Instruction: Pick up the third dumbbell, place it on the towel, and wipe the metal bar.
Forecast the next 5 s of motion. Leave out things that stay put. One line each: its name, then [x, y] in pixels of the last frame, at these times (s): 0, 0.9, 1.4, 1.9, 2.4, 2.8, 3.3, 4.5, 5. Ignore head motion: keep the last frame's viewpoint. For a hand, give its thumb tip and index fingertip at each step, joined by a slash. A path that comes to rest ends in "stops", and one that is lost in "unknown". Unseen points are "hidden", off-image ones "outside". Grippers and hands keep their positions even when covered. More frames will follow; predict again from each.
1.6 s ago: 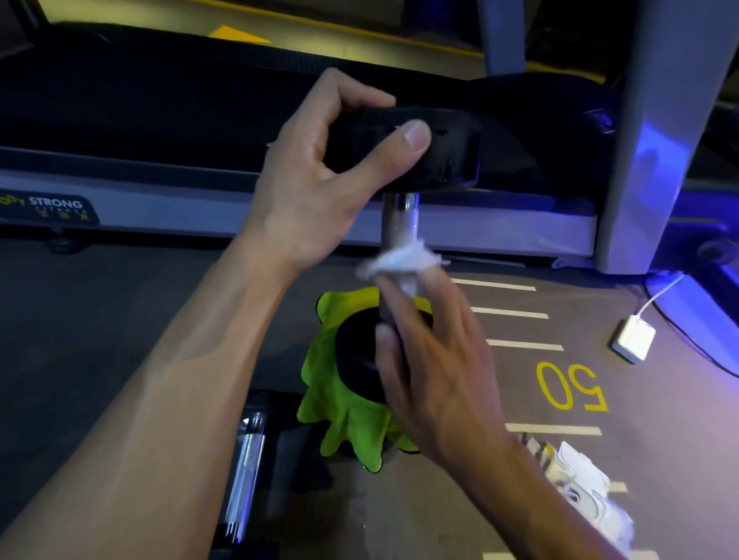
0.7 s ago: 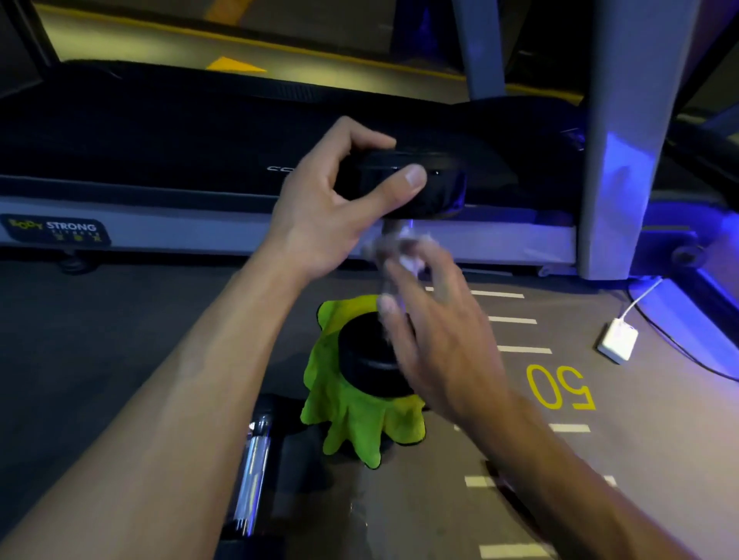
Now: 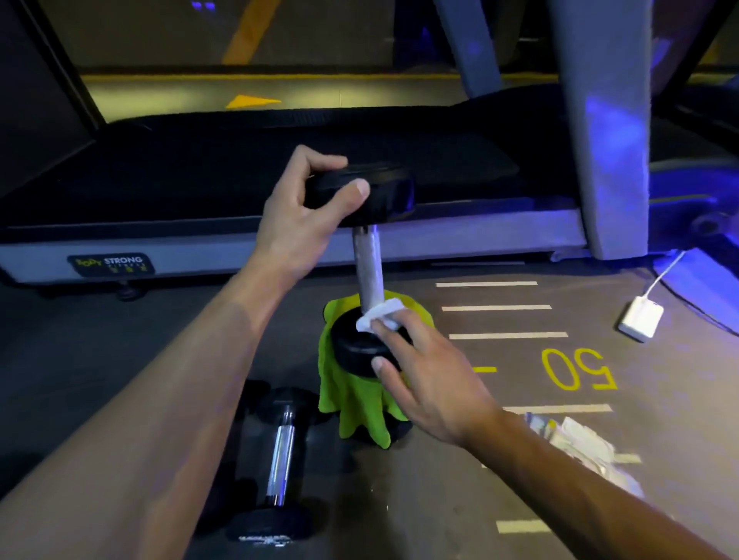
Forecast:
black dumbbell with straight metal bar: [368, 266] [380, 250] [380, 248] [378, 249] [370, 256] [373, 255] [355, 259] [341, 258] [339, 261]
white wet wipe: [380, 314] [383, 266] [388, 307] [383, 240] [378, 307] [367, 314] [354, 240] [380, 303] [373, 317]
left hand: [364, 183]/[346, 170] [363, 179]/[350, 167] [389, 177]/[349, 166] [383, 172]/[348, 163] [374, 180]/[338, 169] [381, 185]/[343, 170] [343, 185]/[317, 170] [329, 182]/[306, 168] [327, 187]/[304, 173]
right hand: [375, 357]/[369, 326] [365, 317]/[375, 275] [399, 331]/[380, 320] [382, 282]/[369, 251] [388, 318]/[371, 329] [374, 327]/[358, 331] [361, 250]/[361, 246] [401, 297]/[382, 307] [368, 322]/[370, 317]

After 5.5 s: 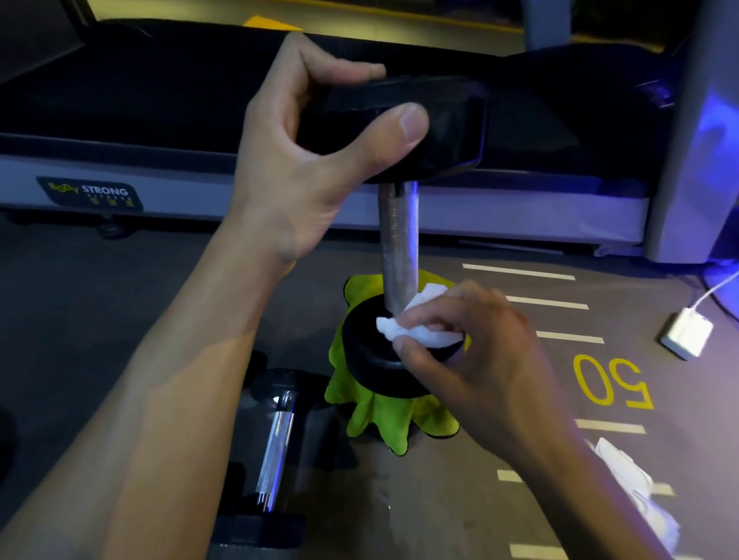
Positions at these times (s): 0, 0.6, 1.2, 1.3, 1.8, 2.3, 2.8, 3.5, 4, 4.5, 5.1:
black dumbbell with straight metal bar: [400, 238] [408, 242] [402, 237] [402, 237] [396, 236] [385, 241] [396, 244] [395, 244] [385, 250] [393, 245] [387, 249]
white wet wipe: [418, 321] [399, 289] [402, 228] [395, 205] [401, 267] [400, 312] [403, 320] [381, 335] [410, 289] [389, 272] [399, 234]
left hand: [410, 108]/[361, 85] [424, 120]/[378, 89] [402, 109]/[361, 82] [400, 108]/[360, 82] [392, 113]/[353, 85] [365, 119]/[335, 94] [395, 117]/[357, 87] [384, 115]/[344, 88] [364, 131]/[337, 96] [387, 119]/[354, 90] [364, 127]/[351, 93]
right hand: [400, 340]/[398, 332] [399, 292]/[404, 294] [421, 233]/[427, 232] [416, 217]/[423, 219] [412, 275]/[414, 268] [409, 324]/[417, 319] [402, 336]/[416, 361] [392, 333]/[391, 347] [416, 289]/[414, 301] [385, 280]/[402, 291] [406, 231]/[390, 235]

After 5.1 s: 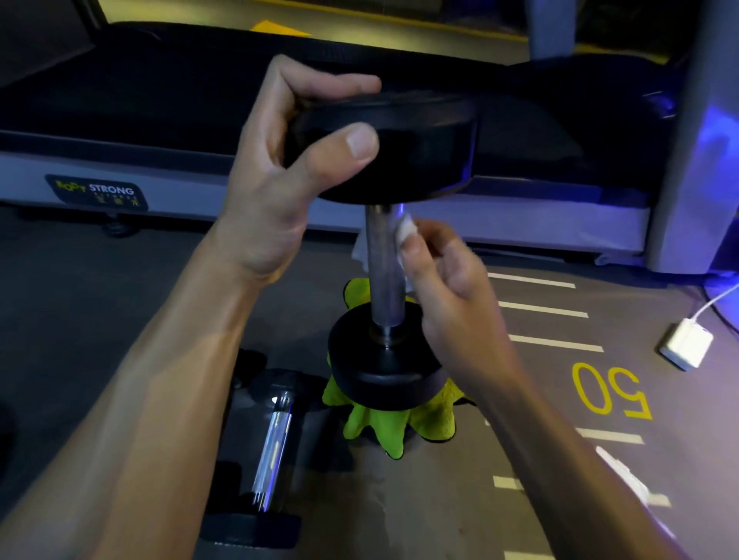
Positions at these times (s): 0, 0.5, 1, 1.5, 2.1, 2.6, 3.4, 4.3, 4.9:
black dumbbell with straight metal bar: [387, 253] [382, 251] [427, 228] [425, 225] [427, 225] [430, 228] [430, 232] [431, 232] [424, 231]
white wet wipe: [400, 239] [396, 254] [435, 232] [435, 295] [429, 194] [445, 204] [446, 306] [423, 274] [421, 240]
left hand: [367, 135]/[354, 101] [403, 158]/[354, 93] [428, 129]/[423, 85] [427, 120]/[421, 84] [422, 118]/[419, 88] [419, 127]/[419, 90] [429, 125]/[420, 89] [434, 127]/[423, 89] [414, 128]/[406, 92]
right hand: [405, 236]/[390, 240] [395, 251]/[370, 269] [437, 233]/[421, 257] [445, 300]/[434, 321] [439, 199]/[413, 206] [442, 197]/[425, 234] [453, 313]/[457, 332] [420, 293]/[411, 285] [440, 281]/[423, 249]

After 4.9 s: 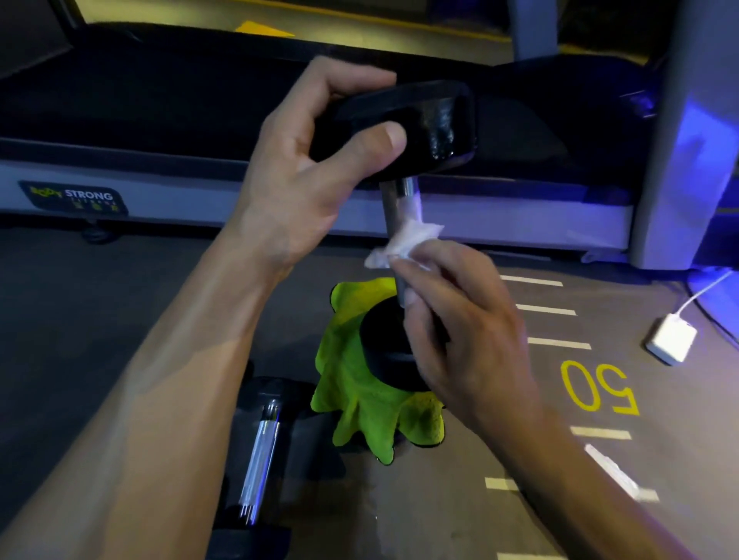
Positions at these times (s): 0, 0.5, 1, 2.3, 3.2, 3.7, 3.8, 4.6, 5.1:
black dumbbell with straight metal bar: [404, 236] [412, 242] [407, 245] [408, 245] [411, 246] stops
white wet wipe: [403, 245] [418, 261] [422, 319] [460, 259] [457, 270] [449, 268] [449, 270] [451, 291] [427, 306]
left hand: [391, 130]/[382, 94] [406, 136]/[395, 101] [425, 151]/[385, 107] [423, 144]/[392, 100] [429, 149]/[398, 102] [429, 148]/[395, 101] [428, 150]/[398, 104] stops
right hand: [424, 286]/[406, 253] [446, 309]/[421, 265] [440, 321]/[426, 323] [450, 257]/[455, 248] [466, 247]/[463, 276] [448, 227]/[458, 280] [452, 229]/[463, 275] [473, 310]/[428, 277] [433, 320]/[412, 295]

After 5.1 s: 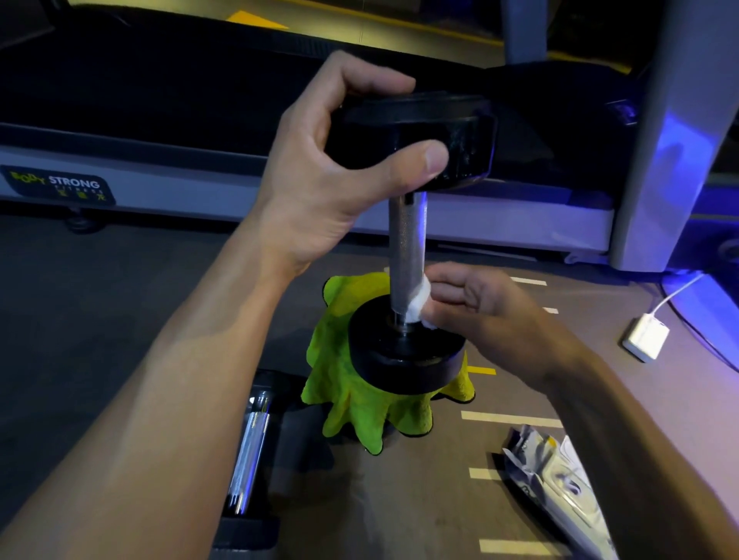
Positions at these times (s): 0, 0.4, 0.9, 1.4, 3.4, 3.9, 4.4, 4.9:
black dumbbell with straight metal bar: [408, 244] [407, 242] [408, 243] [419, 241] [440, 243] [447, 248] stops
white wet wipe: [419, 299] [414, 299] [398, 291] [417, 293] hidden hidden hidden hidden
left hand: [431, 151]/[398, 104] [425, 147]/[393, 104] [431, 146]/[397, 101] [470, 140]/[420, 98] [496, 147]/[449, 104] [516, 152]/[470, 109] [519, 154]/[473, 106] [533, 161]/[484, 114]
right hand: [425, 312]/[405, 288] [415, 304]/[400, 305] [400, 208]/[372, 281] [439, 237]/[389, 260] unknown

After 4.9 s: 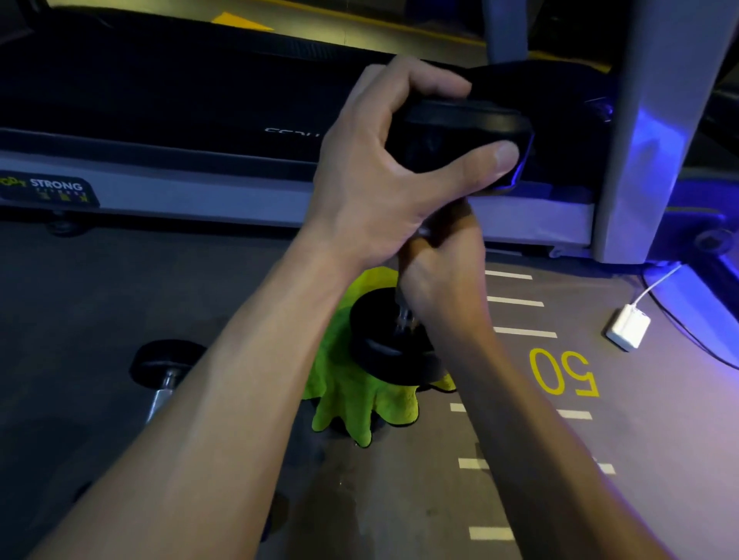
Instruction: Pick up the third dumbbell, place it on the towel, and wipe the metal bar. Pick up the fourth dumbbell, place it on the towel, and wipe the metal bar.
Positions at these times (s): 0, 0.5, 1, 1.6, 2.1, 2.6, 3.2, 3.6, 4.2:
black dumbbell with straight metal bar: [425, 240] [405, 240] [375, 240] [16, 380] [49, 407] [66, 410] stops
white wet wipe: hidden [420, 294] [407, 298] [213, 448] [179, 442] [147, 470] outside outside [457, 350]
black dumbbell with contoured chrome bar: hidden hidden hidden outside outside outside outside outside [372, 275]
left hand: [497, 150]/[452, 107] [453, 159]/[369, 74] [380, 246]/[388, 245] [37, 369]/[38, 376] [64, 392]/[52, 413] [11, 469]/[8, 465] outside outside [373, 222]/[373, 220]
right hand: [392, 214]/[406, 200] [393, 307]/[391, 302] [385, 288]/[397, 331] [194, 430]/[186, 422] [173, 449]/[177, 429] [157, 463]/[145, 439] outside outside [460, 366]/[471, 343]

